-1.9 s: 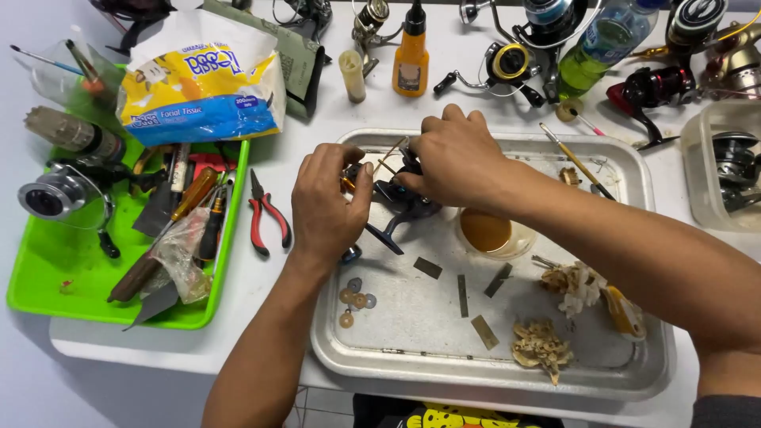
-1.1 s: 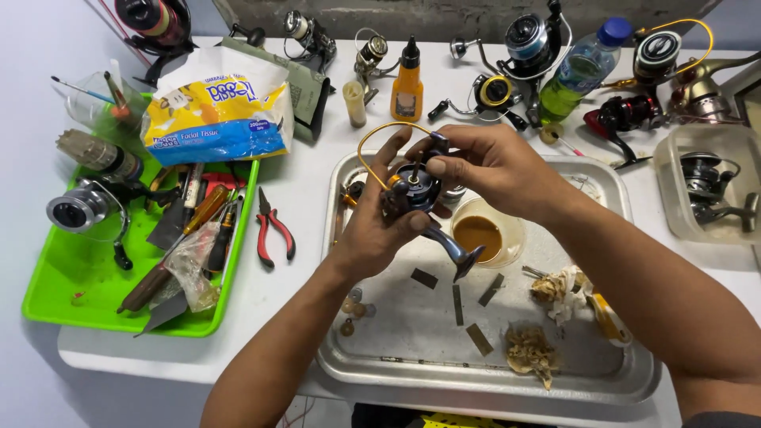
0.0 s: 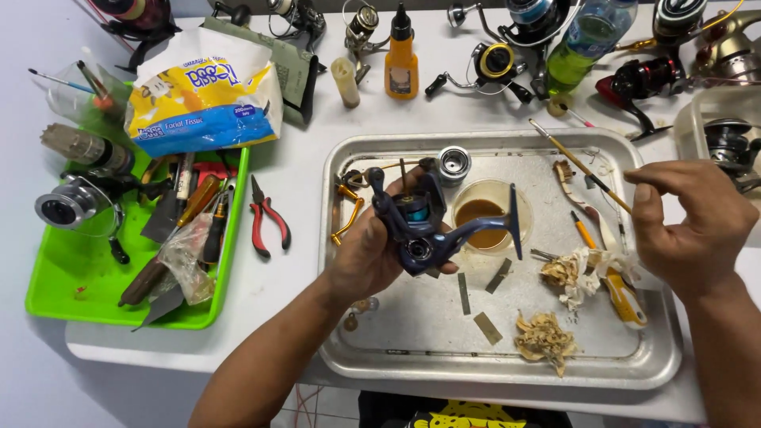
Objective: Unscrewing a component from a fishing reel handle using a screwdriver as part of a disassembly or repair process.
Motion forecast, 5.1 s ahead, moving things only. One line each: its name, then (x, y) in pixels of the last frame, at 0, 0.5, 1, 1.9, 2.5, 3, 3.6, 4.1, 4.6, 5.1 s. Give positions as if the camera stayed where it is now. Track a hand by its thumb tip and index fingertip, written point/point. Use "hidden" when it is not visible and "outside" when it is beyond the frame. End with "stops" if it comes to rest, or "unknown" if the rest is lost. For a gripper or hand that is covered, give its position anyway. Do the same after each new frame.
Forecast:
dark blue spinning reel: (419, 228) (370, 192) (337, 171) (365, 186) (371, 186) (362, 185) (378, 193) (384, 196) (384, 208) (366, 186)
yellow screwdriver: (612, 278) (612, 278) (612, 278) (612, 278) (612, 278) (609, 275) (507, 282) (451, 251) (547, 193) (690, 150)
crumpled stained tissues: (578, 276) (578, 276) (578, 276) (583, 275) (543, 319) stops
left hand: (378, 222)/(423, 174) (336, 208)/(365, 141) (261, 161)/(337, 119) (295, 190)/(372, 130) (307, 174)/(377, 135) (302, 150)/(368, 138) (353, 186)/(381, 145) (364, 193)/(389, 147) (335, 161)/(406, 157) (316, 157)/(369, 138)
right hand: (645, 181)/(633, 177) (656, 179)/(643, 174) (659, 175)/(643, 163) (574, 294)/(579, 257) (608, 274)/(614, 253) (616, 305)/(657, 309) (551, 279)/(526, 272) (473, 256)/(464, 241) (582, 200)/(547, 178) (700, 160)/(691, 131)

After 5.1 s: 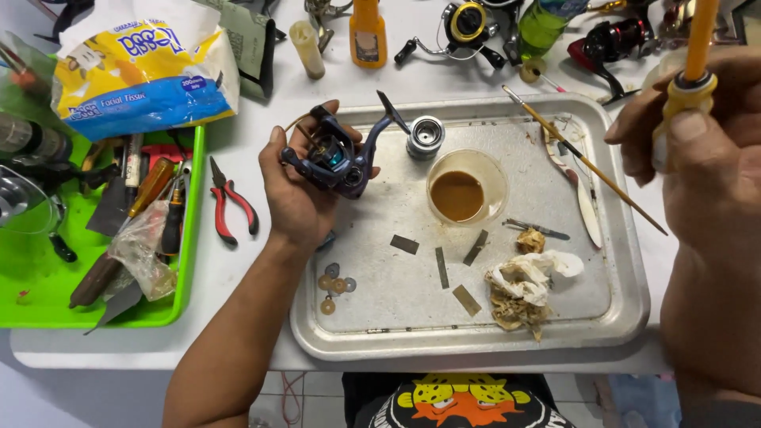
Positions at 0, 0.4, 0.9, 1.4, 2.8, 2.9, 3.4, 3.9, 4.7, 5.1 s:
dark blue spinning reel: (337, 159) (323, 149) (325, 151) (321, 152) (356, 176) (360, 175) (352, 171) stops
yellow screwdriver: (690, 89) (542, 272) (620, 238) (584, 244) (615, 187) (557, 190) (435, 226) (435, 224) (444, 229) (448, 227)
crumpled stained tissues: (523, 285) (518, 288) (598, 238) (576, 252) (592, 315) stops
left hand: (279, 128)/(337, 106) (256, 127)/(321, 98) (255, 127)/(321, 97) (248, 128)/(318, 98) (284, 132)/(371, 120) (294, 133)/(372, 118) (329, 161)/(362, 124) (338, 169)/(367, 124) (347, 168)/(370, 126) (347, 173)/(361, 124)
right hand: (680, 113)/(672, 83) (525, 328)/(518, 248) (605, 269)/(609, 231) (585, 281)/(583, 235) (597, 208)/(589, 166) (558, 222)/(541, 157) (461, 252)/(426, 214) (463, 253)/(426, 212) (468, 261)/(430, 219) (470, 250)/(418, 221)

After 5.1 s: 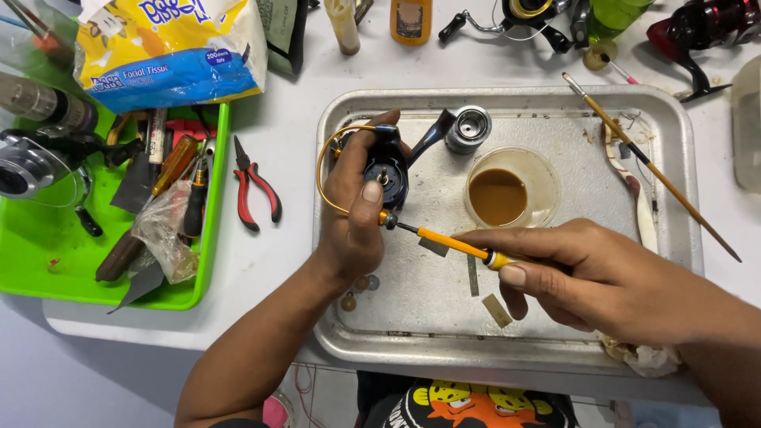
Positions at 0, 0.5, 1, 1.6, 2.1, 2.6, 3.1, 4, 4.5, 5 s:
dark blue spinning reel: (386, 174) (382, 171) (381, 168) (385, 177) (397, 211) (403, 213) (366, 174) (297, 132) (160, 96) (390, 205)
yellow screwdriver: (487, 256) (473, 256) (450, 232) (481, 214) (633, 159) (633, 132) (666, 133) (622, 240) stops
left hand: (374, 182)/(394, 120) (374, 185)/(385, 118) (373, 179)/(384, 115) (351, 153)/(400, 119) (340, 135)/(440, 149) (337, 132)/(445, 161) (264, 115)/(388, 112) (282, 95)/(264, 95) (131, 99)/(93, 52) (392, 220)/(403, 182)
right hand: (507, 275)/(449, 233) (494, 281)/(451, 234) (495, 251)/(455, 224) (511, 238)/(491, 196) (625, 176)/(649, 113) (623, 144)/(644, 87) (654, 150)/(670, 122) (699, 157)/(735, 126) outside outside

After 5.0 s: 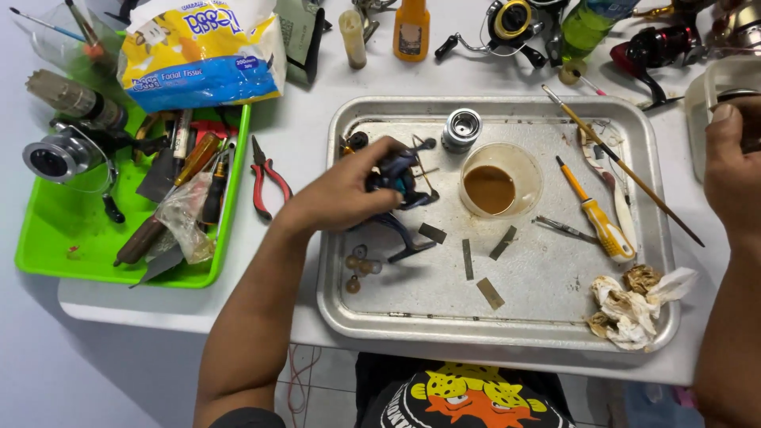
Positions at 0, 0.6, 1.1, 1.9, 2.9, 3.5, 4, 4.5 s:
dark blue spinning reel: (395, 188) (409, 203) (399, 201) (399, 201) (419, 194) (331, 184) (348, 201) (345, 226)
black and orange screwdriver: (215, 188) (215, 188) (215, 188) (330, 176) (547, 125) (535, 152) (456, 21) (370, 33)
clear plastic cup of brown liquid: (499, 182) (499, 182) (499, 182) (499, 182) (499, 182) (502, 183) (407, 55) (332, 55)
left hand: (397, 198)/(407, 167) (411, 206)/(421, 152) (216, 169)/(210, 170) (290, 139)/(289, 127) (436, 166)/(417, 172) (352, 146)/(347, 115) (381, 178)/(372, 158) (386, 221)/(380, 194)
right hand: (728, 109)/(723, 107) (694, 121)/(694, 119) (680, 121)/(683, 118) (500, 198)/(531, 138) (503, 128)/(499, 115) (512, 154)/(515, 143) (452, 33)/(443, 18) (376, 50)/(365, 25)

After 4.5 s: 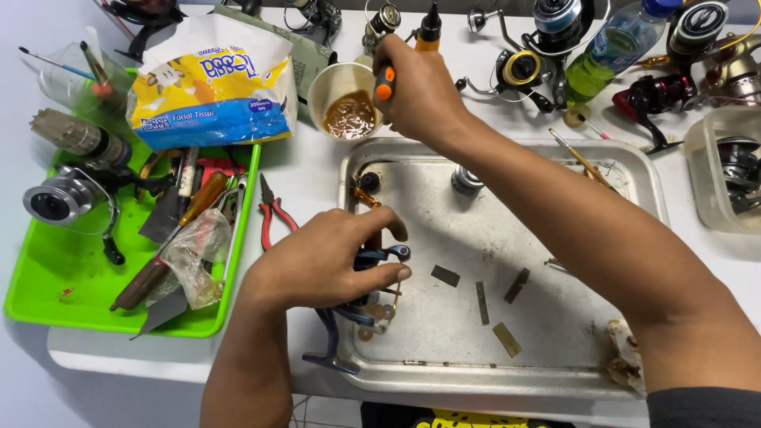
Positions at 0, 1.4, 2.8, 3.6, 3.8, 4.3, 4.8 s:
dark blue spinning reel: (360, 276) (473, 195) (477, 231) (469, 238) (469, 232) (468, 234) (467, 241)
black and orange screwdriver: (385, 83) (658, 88) (593, 153) (671, 149) (608, 137) (585, 147) (582, 153)
left hand: (405, 274)/(397, 244) (528, 165)/(525, 154) (522, 217)/(502, 199) (516, 218)/(478, 218) (521, 214)/(483, 207) (517, 215)/(486, 207) (525, 222)/(491, 218)
right hand: (389, 97)/(379, 74) (589, 108)/(570, 121) (536, 174)/(548, 184) (591, 148)/(585, 140) (551, 157)/(541, 154) (551, 166)/(532, 173) (545, 177)/(533, 188)

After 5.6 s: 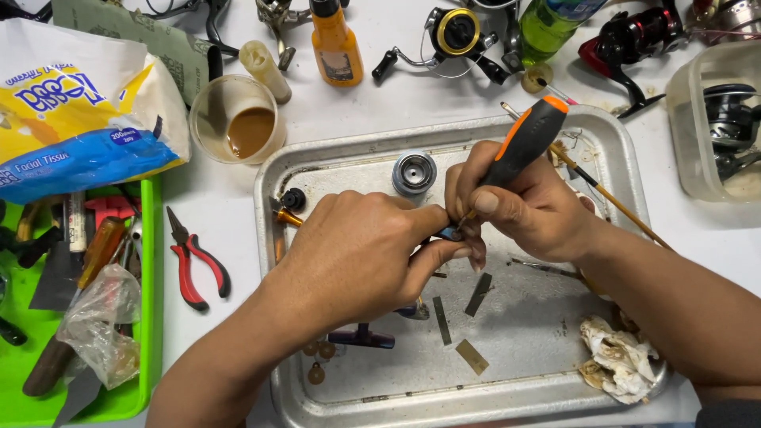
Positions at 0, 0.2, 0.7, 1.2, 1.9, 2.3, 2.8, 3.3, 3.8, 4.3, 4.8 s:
dark blue spinning reel: (407, 271) (407, 272) (412, 267) (412, 267) (414, 254) (412, 241) (415, 240) (426, 240) stops
black and orange screwdriver: (520, 147) (520, 155) (497, 145) (527, 148) (534, 126) (552, 248) (534, 267) (522, 275) (527, 262) stops
left hand: (468, 252)/(438, 238) (467, 252)/(440, 242) (458, 236)/(449, 222) (468, 243)/(435, 230) (459, 221)/(432, 207) (440, 201)/(414, 189) (443, 202)/(418, 184) (444, 201)/(423, 192) (442, 198)/(423, 181) stops
right hand: (480, 197)/(464, 207) (474, 207)/(468, 213) (459, 197)/(462, 213) (473, 203)/(471, 208) (483, 170)/(460, 178) (498, 229)/(493, 198) (484, 245)/(482, 214) (473, 239)/(477, 214) (478, 230)/(482, 208) (480, 225)/(482, 210) (484, 226)/(485, 211)

